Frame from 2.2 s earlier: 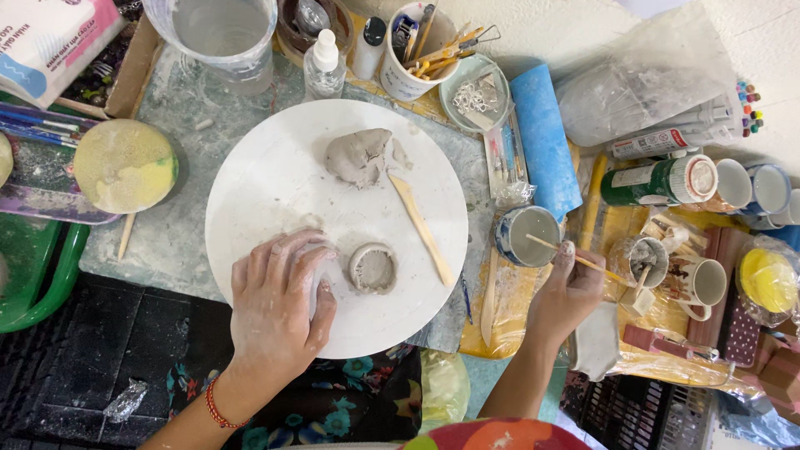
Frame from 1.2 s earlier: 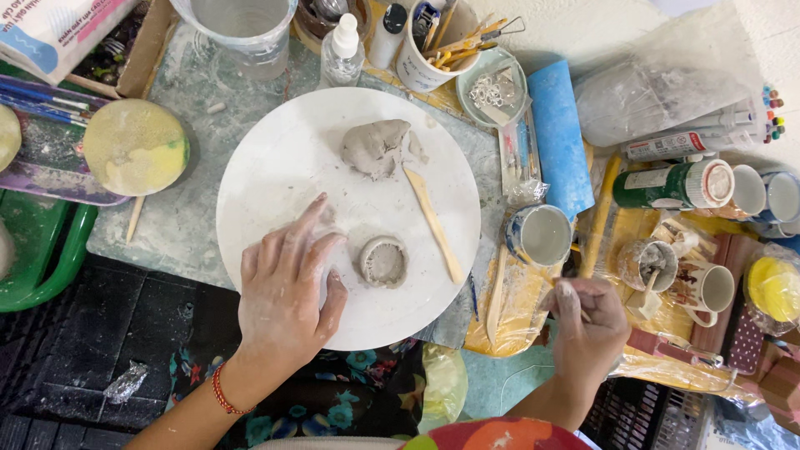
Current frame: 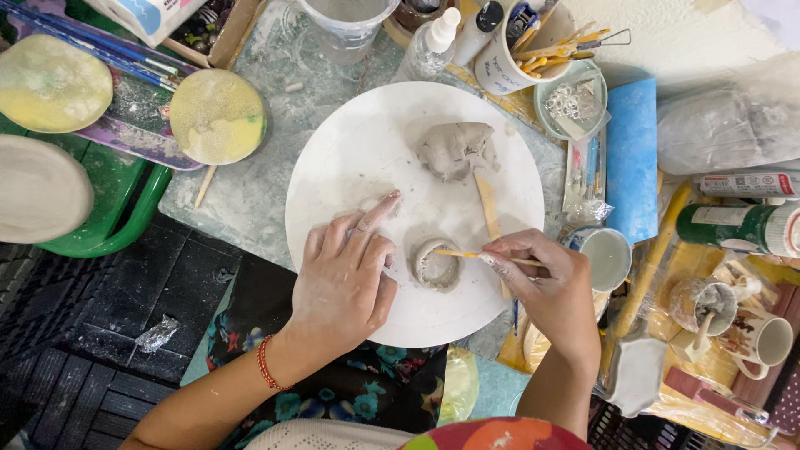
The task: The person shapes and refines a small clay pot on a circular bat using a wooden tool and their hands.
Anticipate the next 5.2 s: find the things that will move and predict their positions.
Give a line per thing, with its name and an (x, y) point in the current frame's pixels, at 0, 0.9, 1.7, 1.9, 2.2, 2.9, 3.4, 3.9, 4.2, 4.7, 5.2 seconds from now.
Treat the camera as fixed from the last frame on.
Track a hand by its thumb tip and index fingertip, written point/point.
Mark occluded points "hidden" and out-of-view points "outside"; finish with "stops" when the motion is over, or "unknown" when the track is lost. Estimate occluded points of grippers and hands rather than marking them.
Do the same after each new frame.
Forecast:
white round turntable bat: (415, 214) (416, 213) (412, 214) (410, 217) (413, 217) (396, 227) (414, 224) (420, 219) stops
small clay pot: (438, 264) (461, 249) (468, 225) (467, 223) (467, 201) (387, 181) (381, 202) (402, 263) (425, 266) stops
thin yellow brush: (485, 256) (506, 267) (508, 265) (507, 264) (550, 276) (481, 194) (517, 310) (460, 314) (477, 319) (617, 320) (616, 313)
lump of grey clay: (455, 149) (417, 143) (373, 166) (366, 174) (355, 210) (410, 300) (459, 291) (492, 187) (467, 157) stops
flat wooden modeling knife: (490, 219) (492, 195) (465, 158) (459, 155) (432, 143) (322, 212) (372, 275) (464, 277) (485, 252) (491, 249) (491, 249)
left hand: (386, 275)/(383, 257) (387, 289)/(383, 271) (387, 310)/(384, 283) (397, 315)/(389, 281) (409, 340)/(402, 301) (343, 305)/(345, 286) (333, 212)/(316, 136) (342, 242)/(353, 193) (371, 264)/(382, 231) (372, 270)/(385, 242) (373, 264)/(387, 240)
right hand: (490, 258)/(495, 247) (509, 273)/(521, 264) (509, 273)/(521, 269) (509, 274)/(521, 272) (550, 284)/(564, 288) (505, 198)/(504, 194) (546, 339)/(535, 322) (475, 329)/(468, 321) (496, 338)/(509, 332) (627, 341)/(631, 342) (638, 332)/(638, 333)

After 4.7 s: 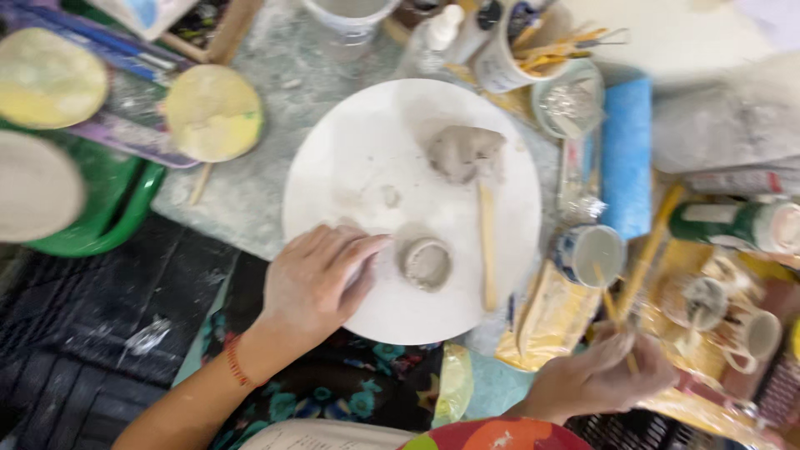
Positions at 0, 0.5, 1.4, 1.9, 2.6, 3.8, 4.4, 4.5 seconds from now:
small clay pot: (426, 262) (426, 262) (426, 262) (426, 262) (423, 261) (412, 258) (398, 253) (397, 251)
thin yellow brush: (615, 315) (614, 308) (437, 304) (442, 306) (474, 302) (473, 291) (462, 290) (460, 288)
lump of grey clay: (465, 153) (465, 153) (465, 153) (465, 153) (486, 163) (498, 175) (502, 196) (502, 196)
flat wooden modeling knife: (488, 246) (488, 246) (488, 246) (488, 246) (485, 255) (472, 272) (449, 286) (448, 285)
left hand: (371, 263)/(386, 235) (373, 258)/(387, 233) (379, 256)/(394, 238) (381, 253)/(394, 235) (375, 241)/(384, 219) (375, 242)/(385, 206) (367, 229)/(379, 196) (362, 233)/(381, 198)
right hand: (625, 336)/(628, 337) (635, 327)/(636, 328) (443, 328)/(441, 320) (464, 338)/(478, 337) (501, 307)/(508, 305) (495, 303)/(510, 302) (493, 301)/(503, 295) (492, 297)/(500, 292)

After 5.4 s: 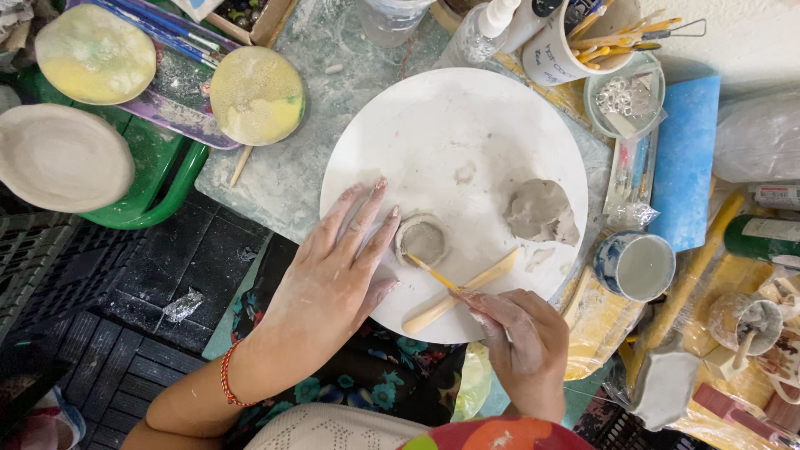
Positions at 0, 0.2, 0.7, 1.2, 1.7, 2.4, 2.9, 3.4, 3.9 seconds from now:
thin yellow brush: (450, 285) (448, 282) (459, 278) (474, 274) (470, 280) (466, 334) (464, 330) (482, 328) (508, 335)
left hand: (390, 285)/(393, 214) (388, 284)/(394, 212) (385, 282)/(394, 211) (385, 281)/(393, 206) (413, 293)/(412, 233) (437, 328)/(439, 308) (446, 334)/(437, 300) (439, 363)/(456, 318) (429, 342)/(451, 306)
right hand: (471, 311)/(480, 297) (474, 310)/(482, 293) (490, 299)/(503, 289) (513, 292)/(524, 284) (515, 302)/(529, 295) (482, 332)/(502, 333) (486, 342)/(506, 341) (500, 334)/(515, 342) (517, 348)/(542, 349)

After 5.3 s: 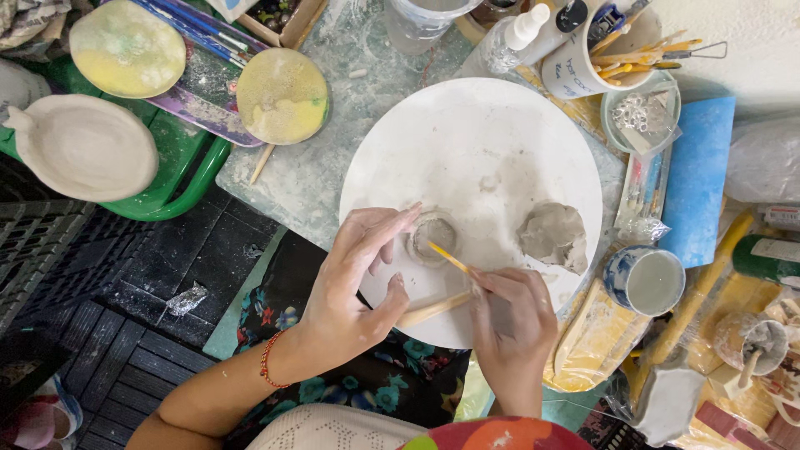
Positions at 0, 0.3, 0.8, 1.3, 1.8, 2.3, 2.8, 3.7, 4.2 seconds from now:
small clay pot: (432, 239) (430, 238) (427, 234) (446, 259) (464, 270) (464, 269) (479, 272) stops
thin yellow brush: (460, 265) (450, 256) (494, 239) (540, 201) (487, 195) stops
lump of grey clay: (554, 235) (554, 235) (548, 236) (553, 191) (540, 169) (538, 168) (526, 158) stops
flat wooden modeling knife: (444, 306) (444, 306) (455, 301) (506, 289) (534, 272) (536, 271) (548, 254) (550, 245) (550, 245)
left hand: (394, 281)/(414, 209) (393, 272)/(411, 208) (415, 274)/(423, 201) (427, 295)/(421, 200) (415, 284)/(440, 212) (424, 283)/(463, 226) (441, 279)/(477, 220) (441, 285)/(472, 224) (442, 286)/(477, 225)
right hand: (480, 291)/(486, 279) (473, 277)/(476, 265) (517, 270)/(520, 256) (569, 286)/(582, 253) (651, 280)/(691, 277) (642, 291)/(670, 307) (667, 296)/(668, 304) (470, 338)/(500, 303) (456, 332)/(492, 301)

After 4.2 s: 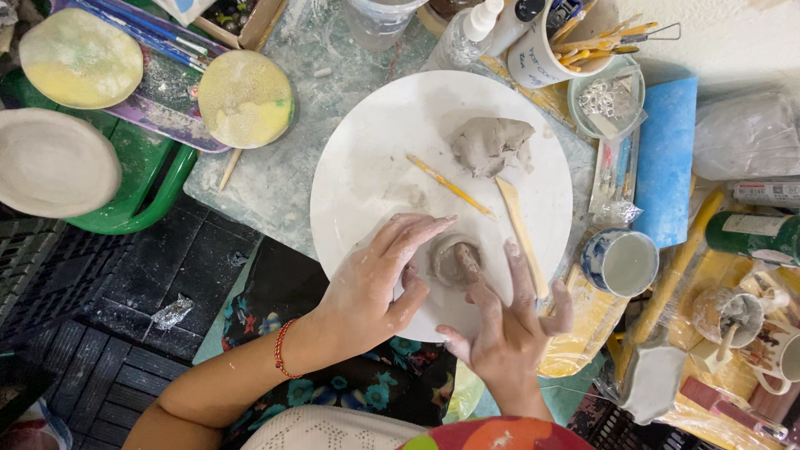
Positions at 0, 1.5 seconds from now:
lump of grey clay: (491, 145) (470, 138)
flat wooden modeling knife: (521, 235) (520, 217)
left hand: (419, 280)/(448, 217) (433, 297)/(441, 217)
right hand: (437, 325)/(472, 292) (457, 325)/(486, 294)

